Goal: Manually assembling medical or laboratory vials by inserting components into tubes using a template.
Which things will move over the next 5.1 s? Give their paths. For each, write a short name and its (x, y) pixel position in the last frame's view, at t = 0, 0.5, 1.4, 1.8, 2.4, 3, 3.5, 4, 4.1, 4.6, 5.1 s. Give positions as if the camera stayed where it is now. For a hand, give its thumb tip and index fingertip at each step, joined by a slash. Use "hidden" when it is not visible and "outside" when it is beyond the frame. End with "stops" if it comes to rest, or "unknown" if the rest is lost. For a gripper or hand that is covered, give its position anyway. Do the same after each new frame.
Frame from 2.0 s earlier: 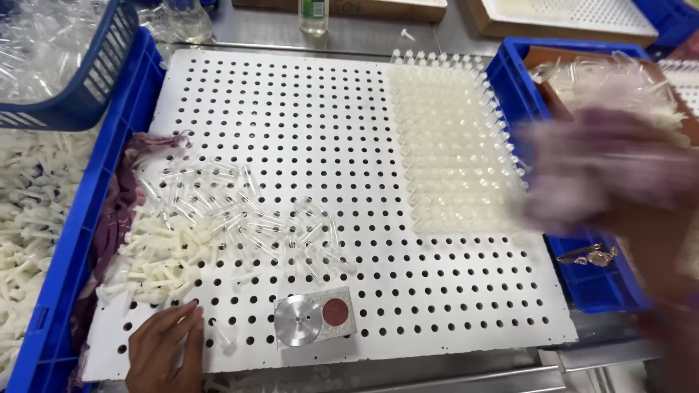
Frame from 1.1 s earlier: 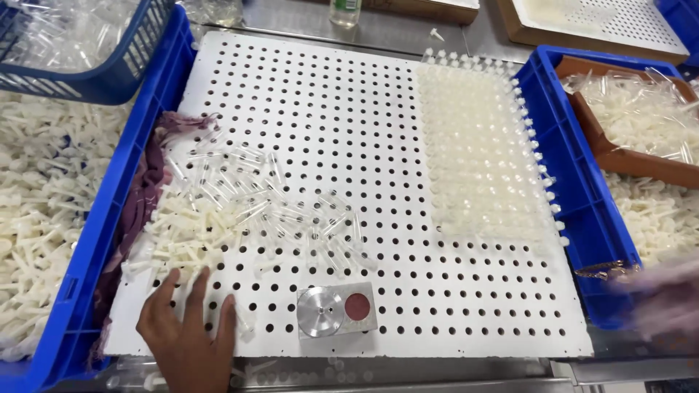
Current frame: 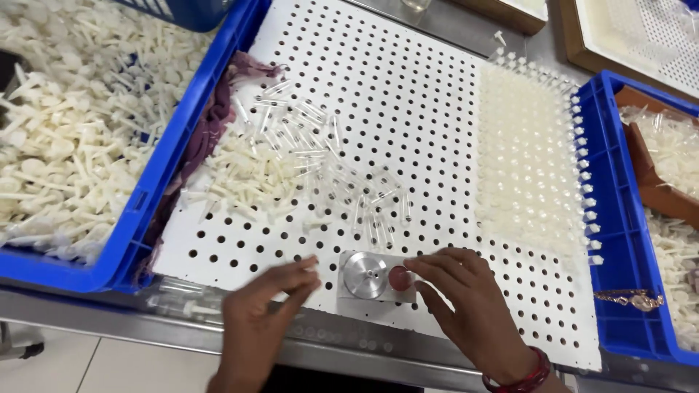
clear tube: (406, 273) (414, 304) (523, 250) (594, 279) stops
clear tube: hidden hidden hidden (445, 219) (423, 292) (475, 328) (569, 263) (594, 295) stops
clear tube: hidden hidden hidden hidden hidden hidden hidden (412, 215) (425, 254) (433, 297) (410, 336)
white plastic insert: (311, 267) (399, 300) hidden hidden hidden hidden hidden hidden hidden hidden hidden
white plastic insert: hidden hidden (296, 257) (305, 261) (350, 303) (450, 322) hidden hidden hidden hidden hidden
white plastic insert: hidden hidden hidden hidden hidden hidden hidden (289, 265) (287, 284) (365, 313) (399, 333)
left hand: (311, 287)/(311, 272) (394, 311)/(401, 299) (295, 280)/(297, 259) (293, 280)/(304, 265) (341, 310)/(346, 295) (430, 329)/(435, 318) (315, 234)/(315, 216) (277, 291)/(288, 270) (269, 320)/(286, 289) (353, 325)/(357, 311) (389, 342)/(402, 323)
right hand: (422, 290)/(411, 260) (439, 316)/(436, 297) (529, 250)/(537, 236) (434, 236)/(439, 199) (419, 302)/(425, 281) (491, 338)/(489, 317) (562, 267)/(578, 263) (416, 226)/(420, 193) (431, 263)/(436, 227) (434, 313)/(435, 287) (422, 347)/(423, 331)

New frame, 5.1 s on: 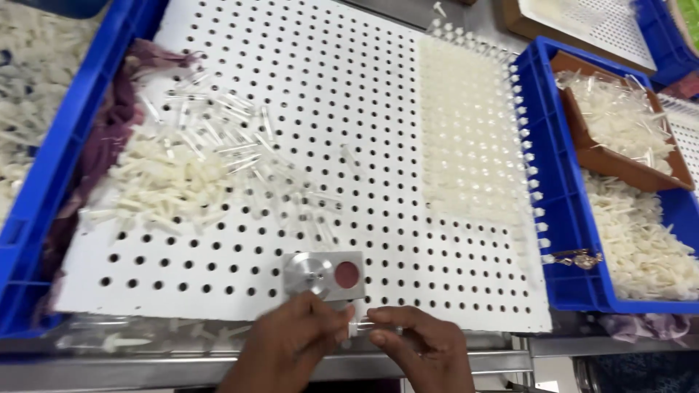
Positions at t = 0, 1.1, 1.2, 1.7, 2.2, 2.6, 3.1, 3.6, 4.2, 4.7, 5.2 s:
clear tube: (363, 325) (543, 273) stops
clear tube: (351, 160) (349, 152) (363, 171) (359, 268) (374, 336) (552, 302) (544, 288) stops
clear tube: hidden hidden hidden hidden hidden hidden (323, 190) (339, 256) (358, 321) (408, 345) (556, 297)
white plastic insert: hidden (192, 218) (181, 237) (275, 296) (347, 341) hidden hidden hidden hidden hidden hidden
white plastic insert: hidden hidden hidden hidden hidden (176, 221) (155, 246) (192, 274) (344, 321) (391, 351) hidden
left hand: (340, 336)/(352, 315) (190, 234)/(190, 208) (184, 252)/(175, 214) (270, 311)/(271, 302) (335, 362)/(343, 348) (194, 262)/(192, 224) (176, 258)/(171, 243) (189, 286)/(189, 262) (331, 327)/(337, 314) (378, 341)/(386, 337) (216, 236)/(218, 211)
right hand: (376, 334)/(375, 318) (351, 172)/(355, 162) (365, 185)/(368, 154) (374, 296)/(368, 260) (388, 342)/(392, 323) (546, 295)/(557, 290) (335, 204)/(333, 198) (368, 280)/(359, 249) (387, 322)/(391, 300) (412, 354)/(425, 336) (562, 303)/(573, 298)

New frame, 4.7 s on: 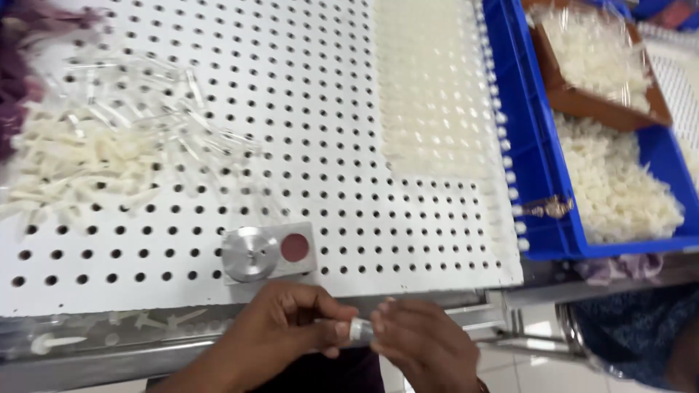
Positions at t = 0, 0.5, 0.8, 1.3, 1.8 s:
clear tube: (363, 331) (524, 258) (511, 260) (482, 266) (482, 266)
clear tube: hidden hidden hidden (312, 183) (325, 234)
white plastic insert: hidden hidden hidden (50, 232) (191, 248)
left hand: (340, 321)/(349, 316) (151, 224)/(146, 196) (110, 242)/(65, 202) (61, 249)/(40, 222) (181, 271)/(182, 251)
right hand: (376, 332)/(388, 312) (532, 262)/(543, 255) (521, 268)/(534, 250) (312, 202)/(311, 179) (329, 256)/(319, 226)

